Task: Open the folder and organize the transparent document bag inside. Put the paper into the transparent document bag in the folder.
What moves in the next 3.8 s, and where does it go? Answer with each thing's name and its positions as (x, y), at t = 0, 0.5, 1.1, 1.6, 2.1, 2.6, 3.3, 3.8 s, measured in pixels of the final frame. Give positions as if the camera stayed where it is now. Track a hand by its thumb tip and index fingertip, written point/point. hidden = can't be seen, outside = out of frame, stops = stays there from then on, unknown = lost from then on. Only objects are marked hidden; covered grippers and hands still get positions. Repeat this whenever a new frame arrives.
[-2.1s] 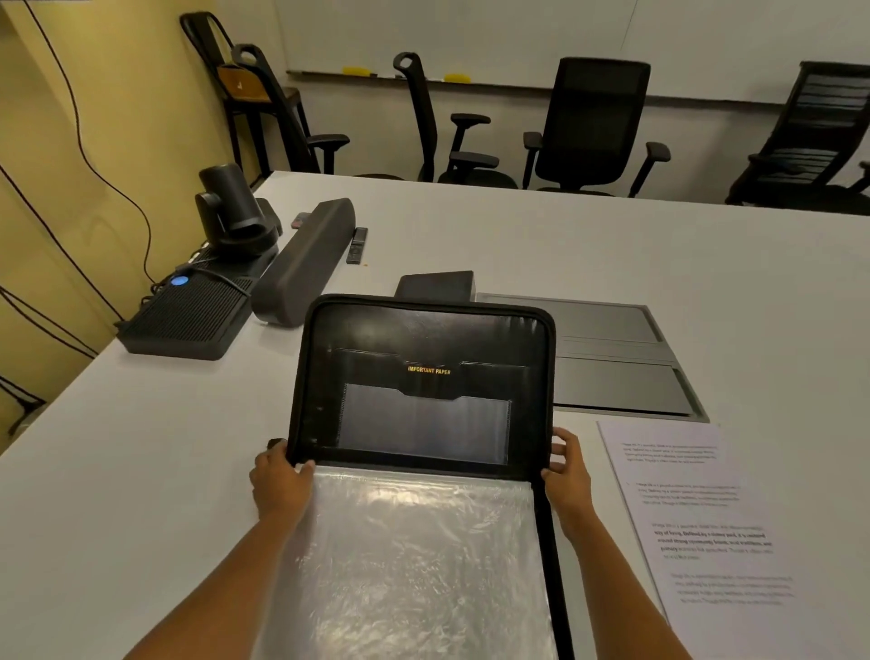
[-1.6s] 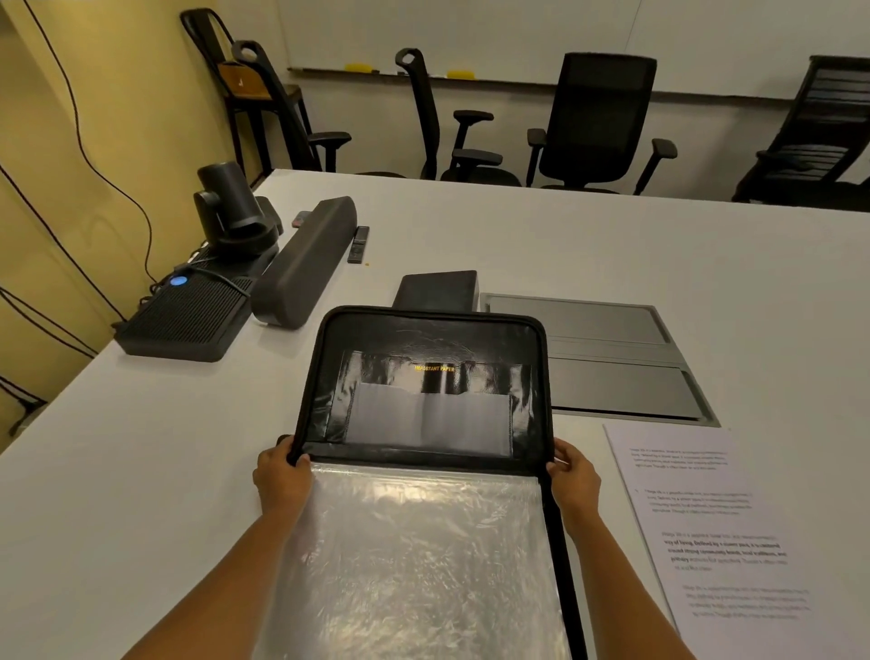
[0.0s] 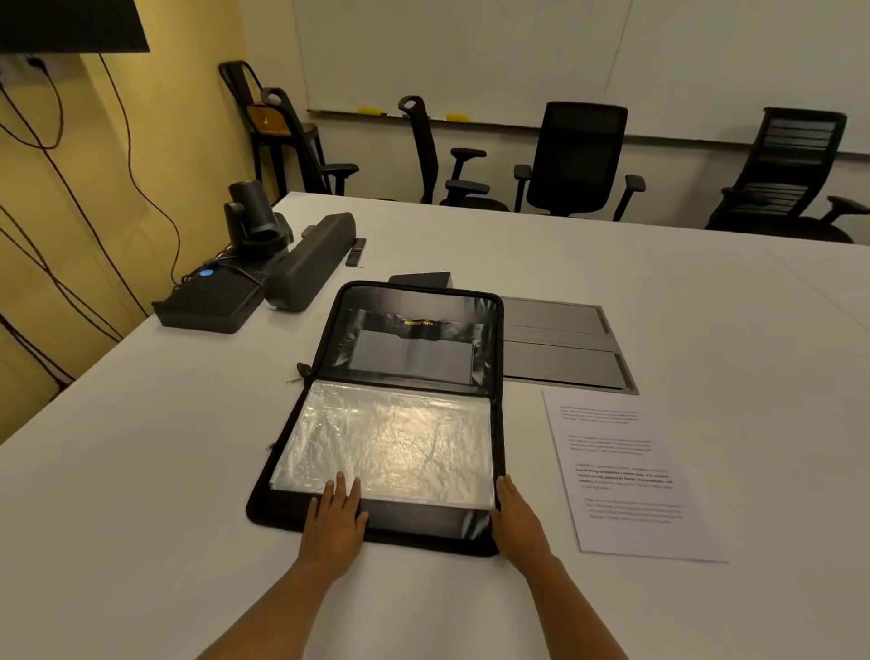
printed white paper: (621, 469) (621, 469) (621, 469) (621, 469) (623, 471) (625, 473) (625, 437) (577, 468)
left hand: (363, 507)/(355, 472) (381, 529)/(370, 495) (482, 478)/(470, 457) (566, 479)/(541, 463) (571, 476)/(550, 461) (569, 478)/(553, 479) (590, 422)/(587, 413) (549, 419)/(546, 410)
right hand: (494, 507)/(506, 471) (500, 533)/(507, 498) (585, 505)/(590, 475) (673, 495)/(683, 472) (676, 493)/(696, 481) (673, 482)/(668, 476) (700, 433)/(687, 407) (709, 405)/(652, 419)

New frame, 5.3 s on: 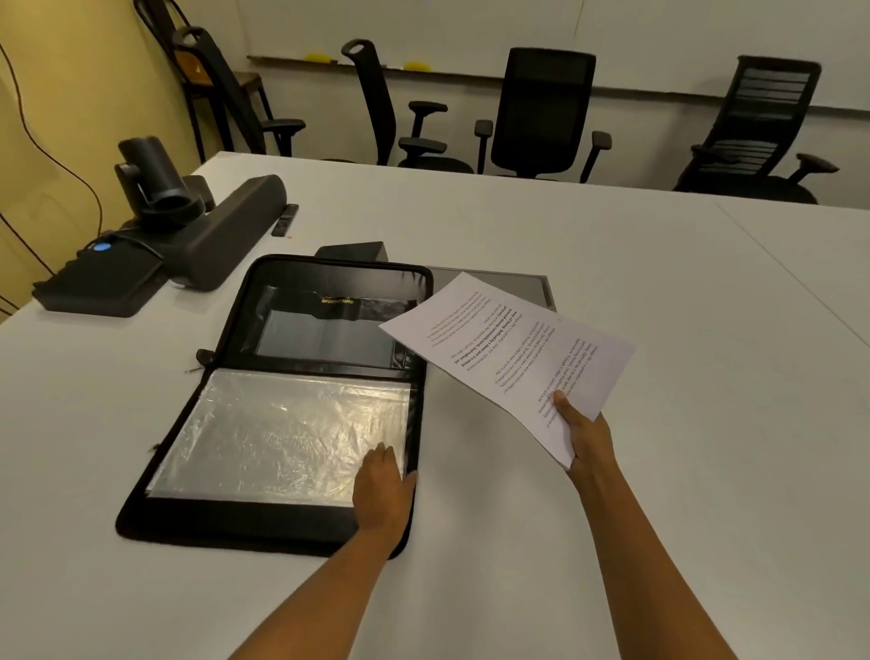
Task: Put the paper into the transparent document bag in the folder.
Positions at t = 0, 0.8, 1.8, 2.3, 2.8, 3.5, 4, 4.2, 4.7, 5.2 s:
printed white paper: (517, 357) (531, 369) (512, 431) (491, 461) (492, 463) (486, 450) (472, 454) (468, 457) (428, 460) (397, 455)
left hand: (411, 466)/(387, 444) (363, 439)/(373, 431) (393, 465)/(380, 425) (394, 475)/(388, 462) (397, 451)/(391, 435) (413, 427)/(409, 389) (396, 453)/(389, 409) (391, 489)/(377, 441) (397, 502)/(388, 446) (390, 478)/(388, 442)
right hand: (553, 397)/(566, 386) (566, 409)/(579, 397) (554, 448)/(562, 430) (532, 493)/(537, 470) (535, 497)/(536, 473) (529, 477)/(525, 458) (523, 463)/(529, 444) (533, 468)/(537, 452) (487, 478)/(498, 444) (490, 475)/(498, 452)

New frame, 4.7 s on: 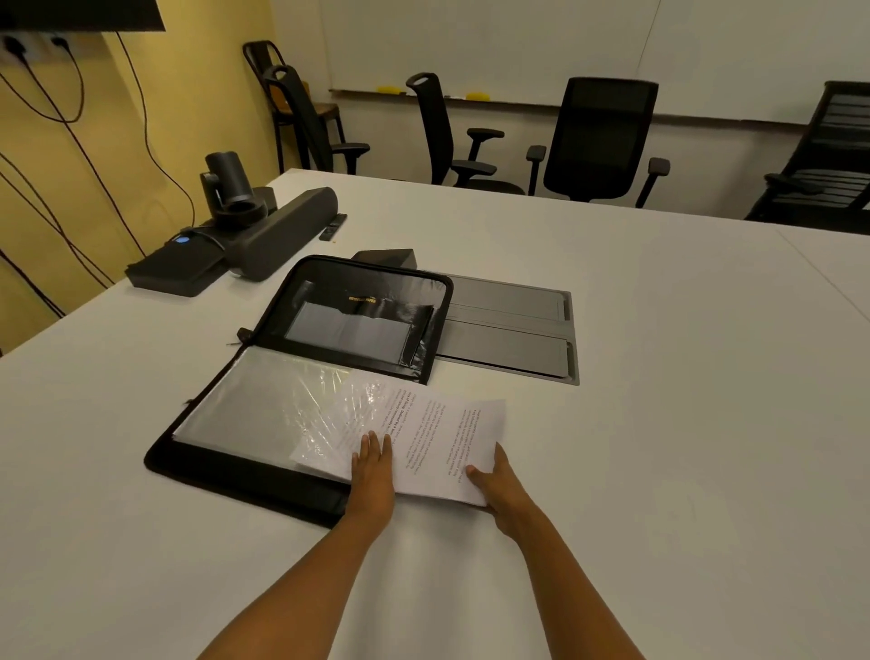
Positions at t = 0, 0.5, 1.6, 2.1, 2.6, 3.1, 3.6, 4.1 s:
printed white paper: (411, 441) (386, 436) (348, 423) (339, 424) (309, 420) (297, 417) (290, 415) (290, 415)
left hand: (379, 478)/(378, 425) (375, 454)/(379, 422) (376, 442)/(377, 407) (328, 416)/(331, 386) (322, 411)/(324, 380) (290, 420)/(301, 389) (295, 419)/(299, 388) (194, 438)/(221, 406)
right hand: (463, 465)/(482, 438) (470, 466)/(484, 448) (431, 435)/(446, 426) (424, 424)/(433, 417) (388, 424)/(400, 412) (378, 422)/(389, 411) (378, 411)/(376, 420) (355, 449)/(368, 445)

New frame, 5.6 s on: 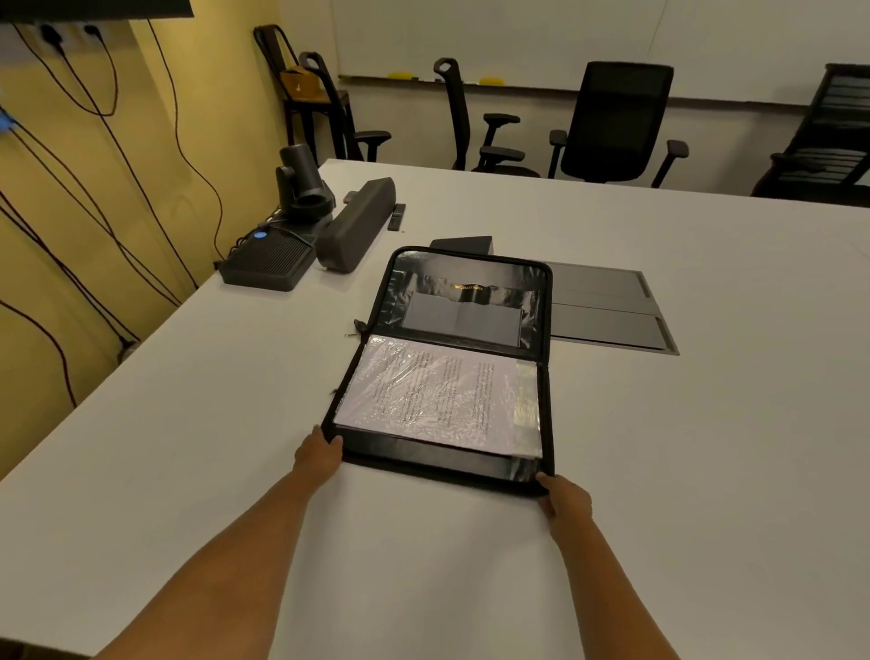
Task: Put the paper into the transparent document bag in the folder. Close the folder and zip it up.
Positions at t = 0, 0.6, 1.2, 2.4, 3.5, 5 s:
black zippered portfolio folder: (453, 361) (461, 361) (450, 390) (438, 394) (502, 394) (518, 398)
printed white paper: (432, 397) (464, 394) (490, 411) (510, 402) (510, 402) hidden
transparent plastic document sleeve: (443, 397) (473, 393) (494, 406) (510, 397) (510, 397) hidden
left hand: (338, 437)/(316, 429) (380, 451)/(387, 472) (348, 381)/(347, 410) (320, 351)/(303, 339) (498, 362)/(483, 331) (471, 469)/(468, 430)
right hand: (534, 483)/(535, 483) (440, 449)/(455, 443) (558, 443)/(555, 422) (570, 427)/(587, 410) (554, 414)/(560, 402) (587, 466)/(602, 448)

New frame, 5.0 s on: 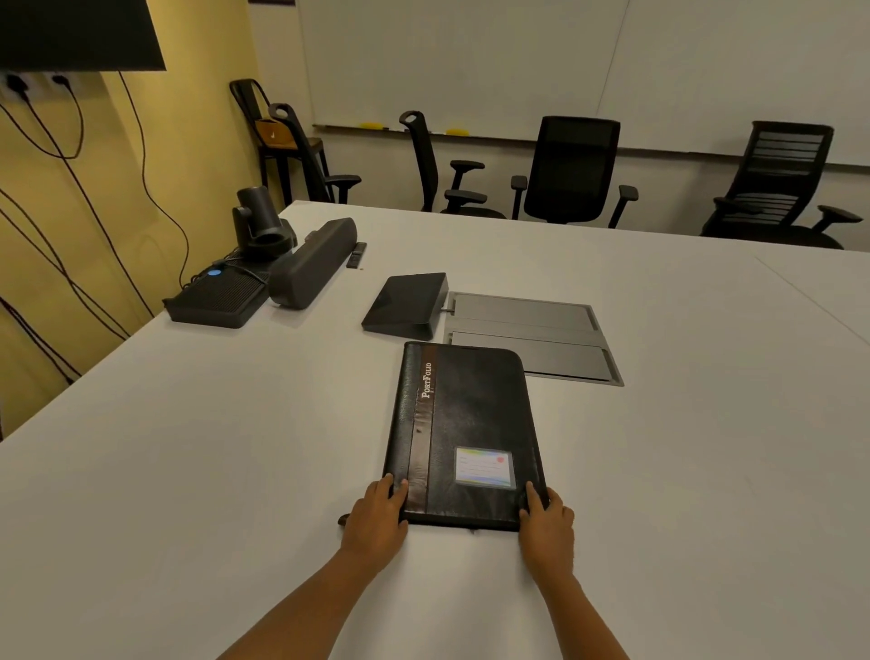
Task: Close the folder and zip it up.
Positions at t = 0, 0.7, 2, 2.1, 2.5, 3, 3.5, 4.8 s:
left hand: (406, 509)/(405, 468) (374, 520)/(388, 476) (363, 527)/(360, 534) (360, 526)/(356, 531) (348, 512)/(347, 518) (414, 514)/(416, 472) (431, 516)/(428, 468) (430, 523)/(431, 469)
right hand: (524, 502)/(541, 482) (479, 527)/(514, 499) (374, 536)/(380, 536) (382, 535)/(385, 541) (452, 525)/(453, 537) (457, 525)/(463, 538) (494, 526)/(502, 539) (450, 536)/(452, 544)

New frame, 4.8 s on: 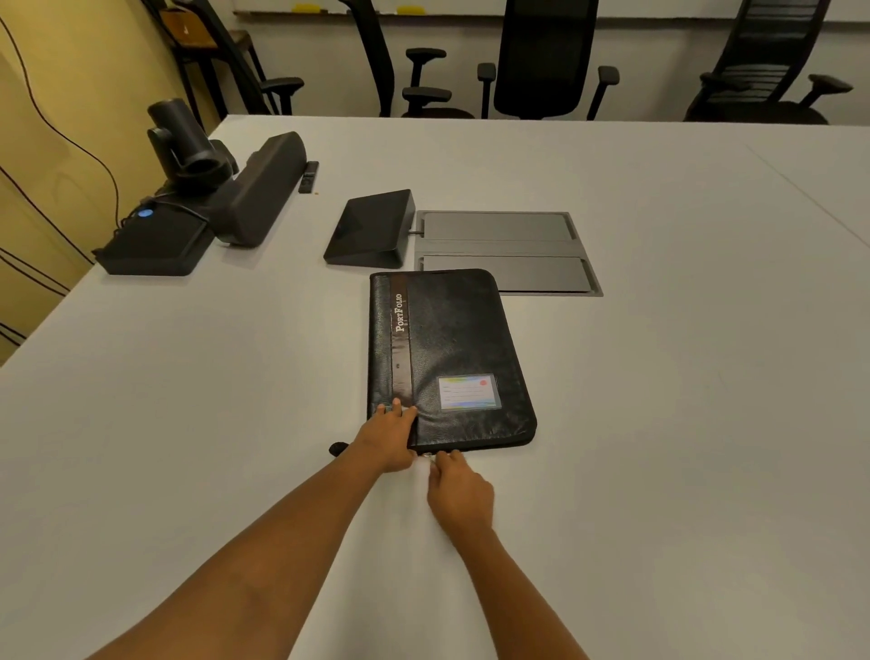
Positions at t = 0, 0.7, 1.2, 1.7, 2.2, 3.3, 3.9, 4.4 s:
left hand: (415, 453)/(412, 401) (410, 452)/(410, 402) (511, 441)/(519, 394) (528, 435)/(536, 400) (544, 425)/(533, 407) (512, 367)/(493, 337) (525, 357)/(494, 340) (523, 355)/(498, 340)
right hand: (437, 462)/(439, 469) (535, 442)/(537, 451) (526, 444)/(530, 454) (546, 435)/(553, 449) (545, 392)/(550, 399) (528, 369)/(526, 371) (531, 360)/(525, 361) (536, 364)/(532, 366)

